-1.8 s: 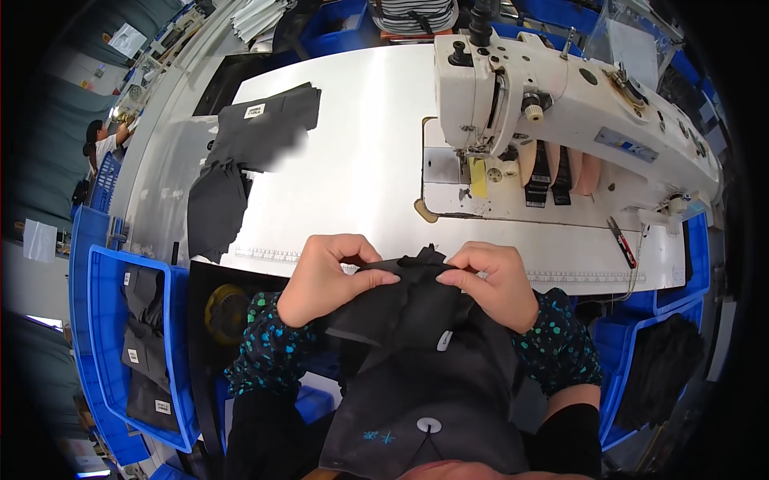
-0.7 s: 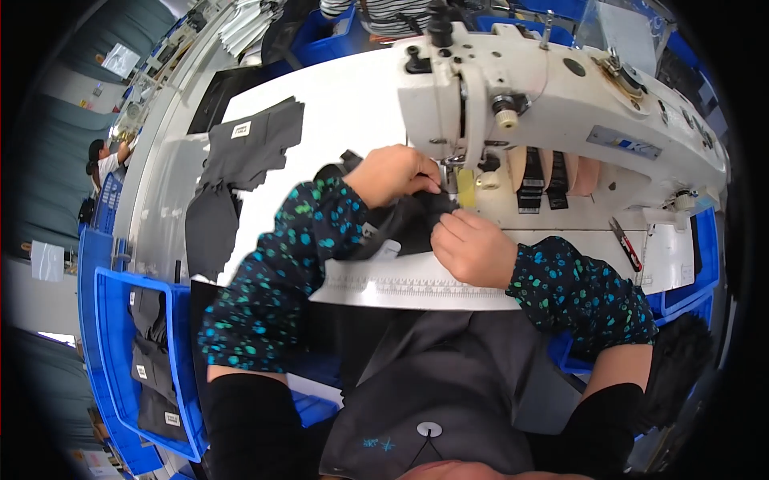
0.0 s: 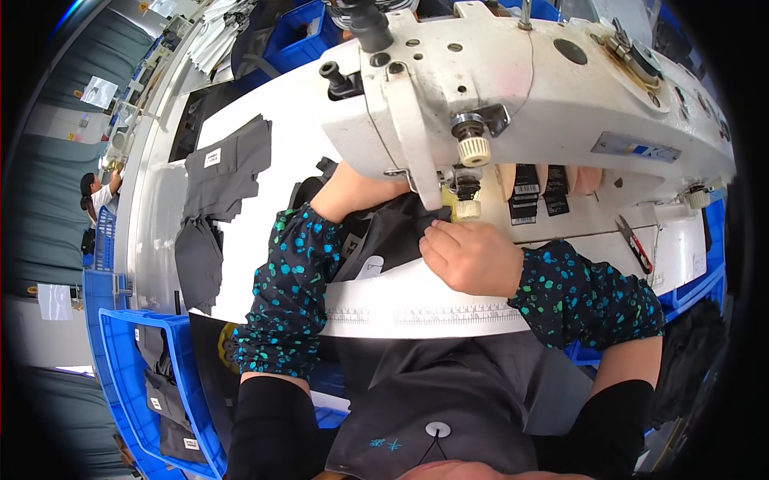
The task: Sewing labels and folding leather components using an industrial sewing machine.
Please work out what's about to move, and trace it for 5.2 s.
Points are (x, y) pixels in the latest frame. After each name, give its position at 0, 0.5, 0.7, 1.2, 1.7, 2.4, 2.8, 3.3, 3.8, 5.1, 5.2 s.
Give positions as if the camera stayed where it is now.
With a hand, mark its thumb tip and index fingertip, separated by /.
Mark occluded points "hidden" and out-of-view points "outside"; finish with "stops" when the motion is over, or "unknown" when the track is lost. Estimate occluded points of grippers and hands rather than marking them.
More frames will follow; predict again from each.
dark gray fabric piece with label: (379, 230) (376, 230) (380, 211) (353, 205) (348, 219) (339, 193) (333, 184) (328, 180) (357, 304) (378, 365) (376, 368)
left hand: (417, 185)/(422, 158) (401, 179)/(401, 157) (372, 222)/(373, 206) (401, 236)/(407, 223) (405, 233)/(417, 206) (396, 204)/(411, 189) (397, 188)/(398, 187) (392, 189)/(406, 179) (418, 354)/(439, 355) (365, 346)/(360, 339) (362, 352)/(356, 343)
right hand: (441, 260)/(431, 245) (443, 256)/(431, 240) (446, 250)/(435, 236) (443, 249)/(441, 243) (443, 270)/(438, 255) (443, 240)/(440, 225) (445, 238)/(439, 221) (444, 237)/(439, 221) (374, 288)/(369, 242) (404, 362)/(399, 328) (398, 360)/(389, 325)

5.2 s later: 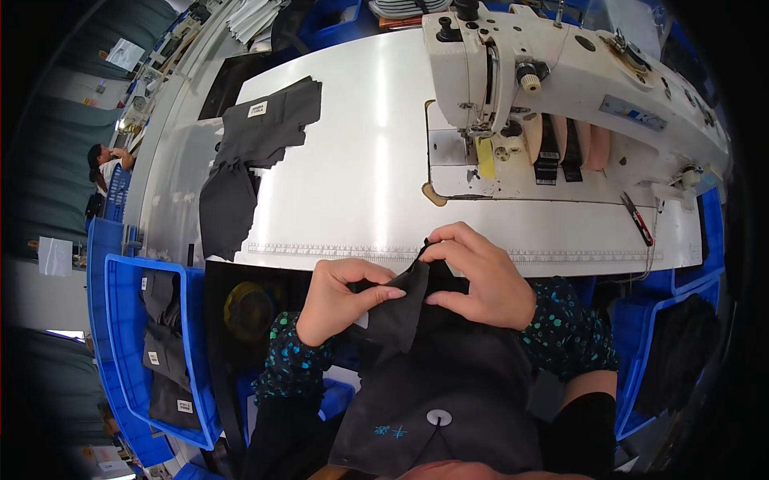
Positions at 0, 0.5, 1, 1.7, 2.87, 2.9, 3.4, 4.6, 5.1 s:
dark gray fabric piece with label: (411, 307) (410, 316) (410, 319) (420, 304) (400, 211) (405, 207) (419, 195) (412, 184) (399, 172)
left hand: (397, 293)/(391, 284) (396, 301)/(383, 296) (395, 298)/(381, 292) (401, 274)/(399, 275) (440, 168)/(432, 160) (443, 166)/(434, 158) (447, 156)/(449, 136) (442, 182)/(443, 156) (443, 191)/(457, 169)
right hand: (434, 299)/(430, 260) (438, 306)/(427, 276) (438, 330)/(447, 303) (450, 274)/(445, 248) (460, 222)/(458, 214) (462, 222)/(460, 213) (468, 219)/(469, 209) (472, 216)/(472, 202) (471, 218)/(472, 204)

